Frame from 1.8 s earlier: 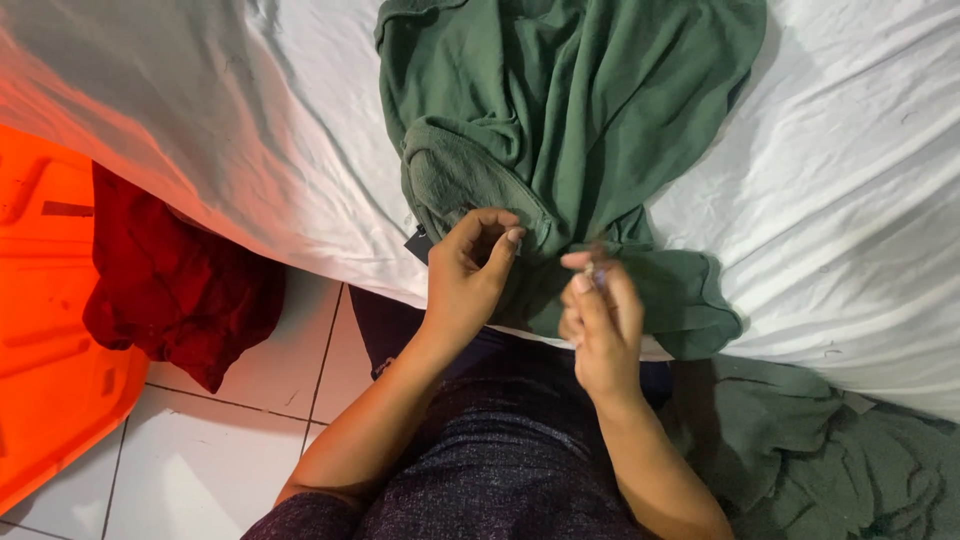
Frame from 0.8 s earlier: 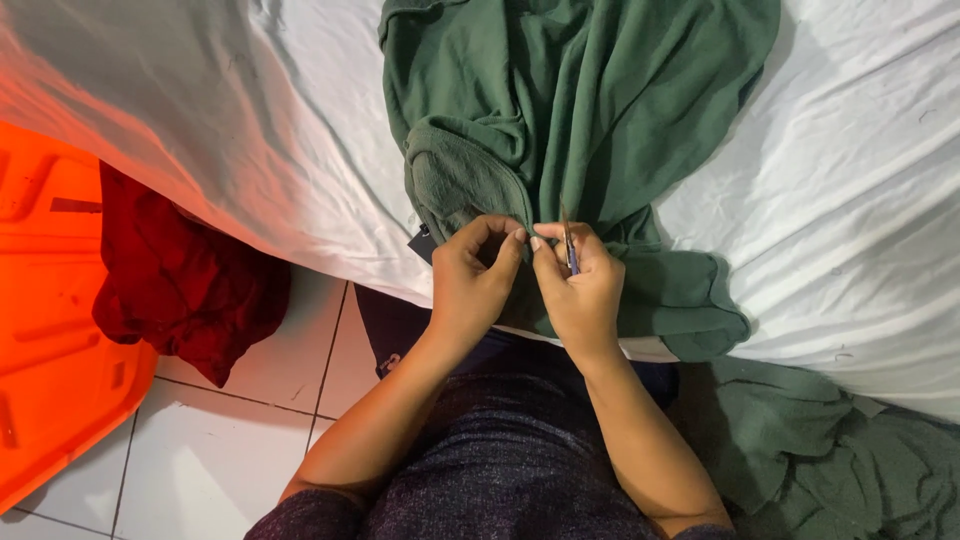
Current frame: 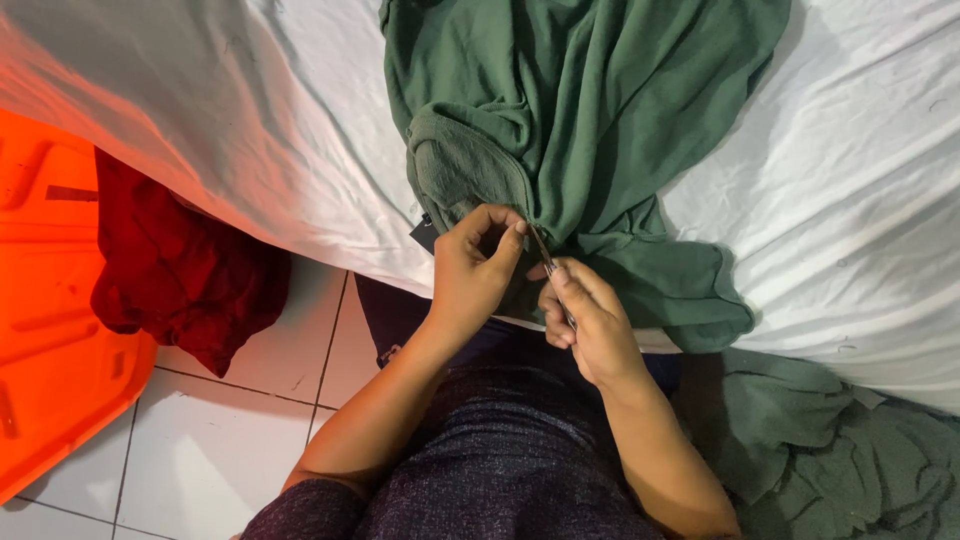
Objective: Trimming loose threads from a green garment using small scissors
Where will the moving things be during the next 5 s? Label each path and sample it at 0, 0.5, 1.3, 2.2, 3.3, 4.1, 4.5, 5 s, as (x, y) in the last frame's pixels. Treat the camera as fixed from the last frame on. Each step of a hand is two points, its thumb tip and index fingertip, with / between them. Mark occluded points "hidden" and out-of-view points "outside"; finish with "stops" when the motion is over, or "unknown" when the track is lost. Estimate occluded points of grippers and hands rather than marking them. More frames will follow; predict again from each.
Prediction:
small thread snips with purple handle: (550, 270) (542, 245) (538, 236) (538, 242) (538, 251) (547, 270) (550, 263) (571, 276)
left hand: (519, 223)/(524, 225) (518, 223)/(523, 224) (517, 221)/(521, 224) (518, 228)/(524, 232) (522, 232)/(529, 234) (514, 233)/(524, 238) (515, 239)/(525, 244) (507, 236)/(514, 246)
right hand: (559, 270)/(533, 267) (550, 248)/(529, 250) (543, 237)/(527, 241) (539, 241)/(529, 257) (543, 251)/(534, 275) (556, 256)/(532, 272) (559, 249)/(533, 268) (581, 263)/(551, 278)

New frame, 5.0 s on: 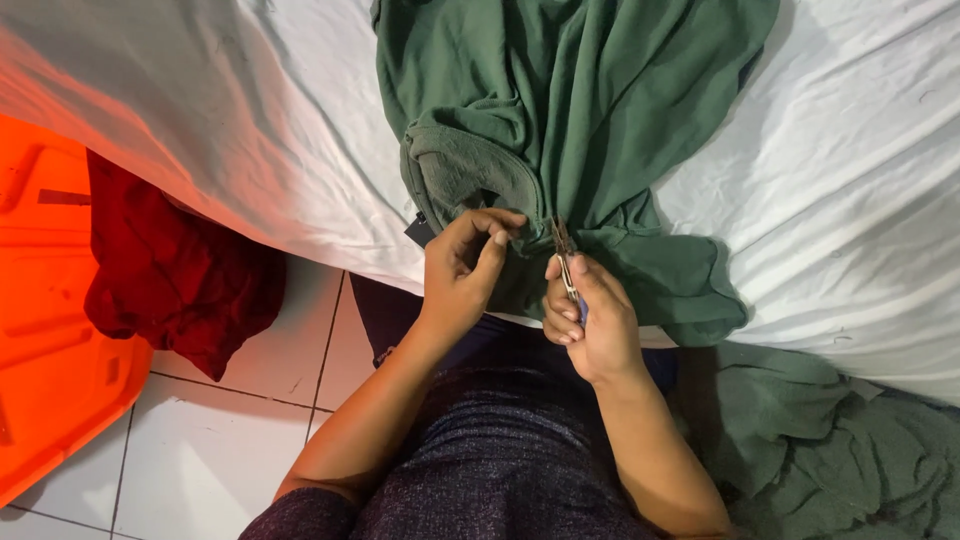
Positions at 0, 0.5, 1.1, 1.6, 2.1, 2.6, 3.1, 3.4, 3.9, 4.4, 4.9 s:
green polo shirt: (570, 143) (571, 141) (573, 136) (570, 137) (569, 134) (569, 130) (568, 147) (569, 149) (569, 144) (570, 132) (575, 122)
small thread snips with purple handle: (567, 270) (569, 280) (546, 273) (541, 258) (595, 229) (633, 165) (554, 267) (605, 245) (602, 290) (652, 306) (676, 269)
left hand: (503, 230)/(509, 241) (539, 220)/(540, 214) (513, 216)/(516, 223) (511, 218)/(515, 230) (526, 294)/(519, 296) (479, 238)/(492, 241) (482, 227)/(491, 226) (470, 230)/(473, 224) (449, 178)/(457, 166) (442, 107)/(440, 99) (479, 227)/(509, 162)
right hand: (577, 257)/(548, 273) (580, 270)/(549, 281) (556, 258)/(527, 275) (548, 241)/(523, 260) (538, 233)/(572, 212) (599, 169)/(597, 170) (508, 260)/(526, 238) (572, 246)/(569, 255) (564, 287)/(581, 254) (617, 284)/(641, 290) (657, 260)/(670, 263)

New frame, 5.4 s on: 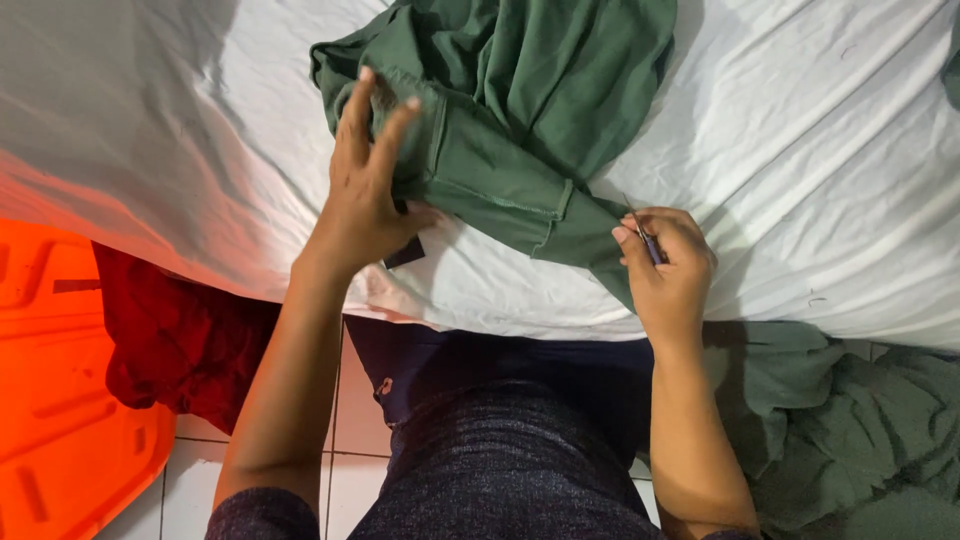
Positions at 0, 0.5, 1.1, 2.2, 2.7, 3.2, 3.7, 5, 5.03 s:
green polo shirt: (502, 117) (502, 123) (501, 128) (503, 171) (503, 171) (498, 170) (493, 169) (503, 157) (501, 155)
small thread snips with purple handle: (646, 240) (597, 232) (587, 226) (512, 324) (505, 328) (497, 307) (501, 302) (633, 254) (639, 254)
left hand: (431, 200)/(415, 105) (544, 213)/(542, 214) (529, 210)/(531, 210) (471, 279)/(474, 277) (471, 285)/(473, 287) (476, 282)/(480, 290) (474, 280)/(483, 291) (493, 273)/(479, 258) (487, 259)/(471, 247)
right hand: (621, 229)/(624, 226) (577, 216)/(588, 220) (559, 210)/(569, 208) (520, 328)/(496, 328) (515, 330)/(488, 338) (510, 314)/(485, 328) (513, 308)/(492, 327) (607, 251)/(626, 249) (611, 245)/(631, 247)

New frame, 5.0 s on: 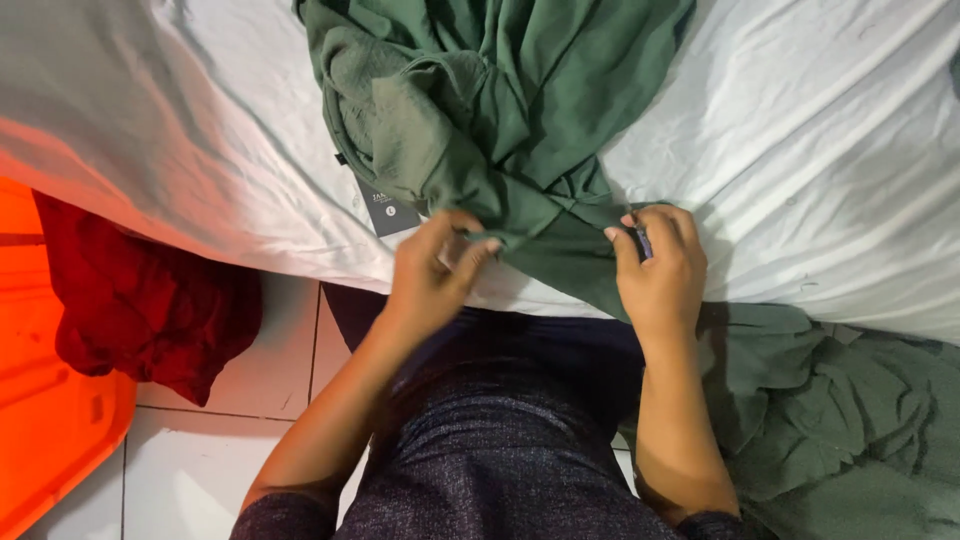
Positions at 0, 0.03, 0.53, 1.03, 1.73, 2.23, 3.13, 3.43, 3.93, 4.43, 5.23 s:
green polo shirt: (507, 120) (506, 118) (515, 68) outside (493, 76) (494, 71) (493, 65) (506, 88) (504, 97) (512, 93) (498, 77)
small thread snips with purple handle: (638, 233) (644, 232) (655, 216) outside (581, 295) (622, 216) (595, 257) (655, 252) (685, 235) (553, 305) (554, 267)
left hand: (493, 246)/(479, 230) (487, 231)/(471, 217) (429, 168)/(442, 101) unknown
right hand: (611, 227)/(631, 226) (616, 222)/(636, 225) (617, 232)/(643, 210) (867, 81)/(919, 58) (544, 295)/(553, 253) (607, 223)/(602, 206) (589, 248)/(577, 223) (655, 260)/(644, 233) (668, 258)/(654, 227) (531, 305)/(551, 286) (530, 265)/(542, 243)

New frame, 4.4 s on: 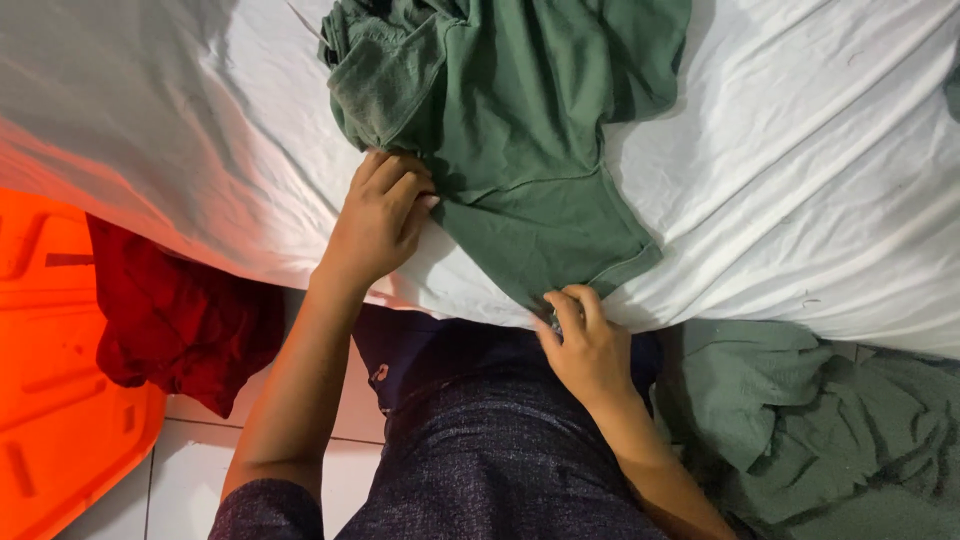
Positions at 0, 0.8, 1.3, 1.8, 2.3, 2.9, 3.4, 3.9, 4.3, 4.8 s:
green polo shirt: (513, 123) (501, 109) (500, 109) (489, 118) (494, 115) (494, 100) (482, 107) (498, 107) stops
small thread snips with purple handle: (555, 320) (556, 283) (540, 307) (561, 290) (552, 290) (456, 160) (645, 279) (502, 178) (548, 176) (679, 280)
left hand: (434, 189)/(431, 194) (382, 174)/(366, 188) (372, 151)/(321, 124) (321, 167)/(300, 139) (365, 143)/(329, 128) (371, 159)/(372, 127) (346, 148)/(345, 121) (383, 170)/(378, 137) (362, 161)/(354, 135) (385, 156)/(334, 125)
right hand: (534, 319)/(553, 301) (533, 281)/(544, 260) (518, 308)/(521, 289) (538, 299)/(544, 288) (528, 280)/(540, 272) (414, 148)/(427, 143) (599, 278)/(605, 304) (467, 181)/(477, 167) (516, 171)/(526, 190) (644, 279)/(649, 276)

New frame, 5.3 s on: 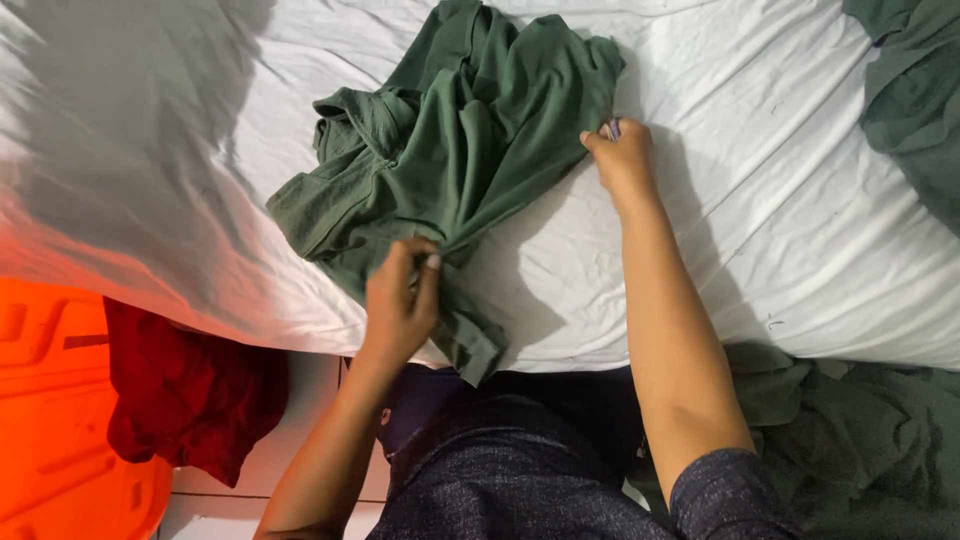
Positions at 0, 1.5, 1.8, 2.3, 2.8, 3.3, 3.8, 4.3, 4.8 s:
green polo shirt: (450, 172) (478, 48) (464, 115) (469, 142) (467, 145) (445, 141) (453, 152) (463, 145) (450, 171)
small thread snips with purple handle: (614, 129) hidden (685, 216) (642, 252) (628, 258) (626, 282) (690, 265) (707, 270) (591, 236)
left hand: (434, 259)/(435, 251) outside/(229, 58) (323, 201)/(332, 180) (331, 227)/(326, 200) (326, 225)/(333, 211) (290, 219)/(281, 205) (308, 239)/(300, 206) (254, 197)/(234, 183) (551, 276)/(542, 222)
right hand: (588, 130)/(600, 135) outside (657, 220)/(661, 212) (620, 254)/(631, 240) (606, 252)/(614, 236) (598, 263)/(600, 270) (662, 253)/(682, 250) (671, 258)/(683, 258) (560, 237)/(566, 230)

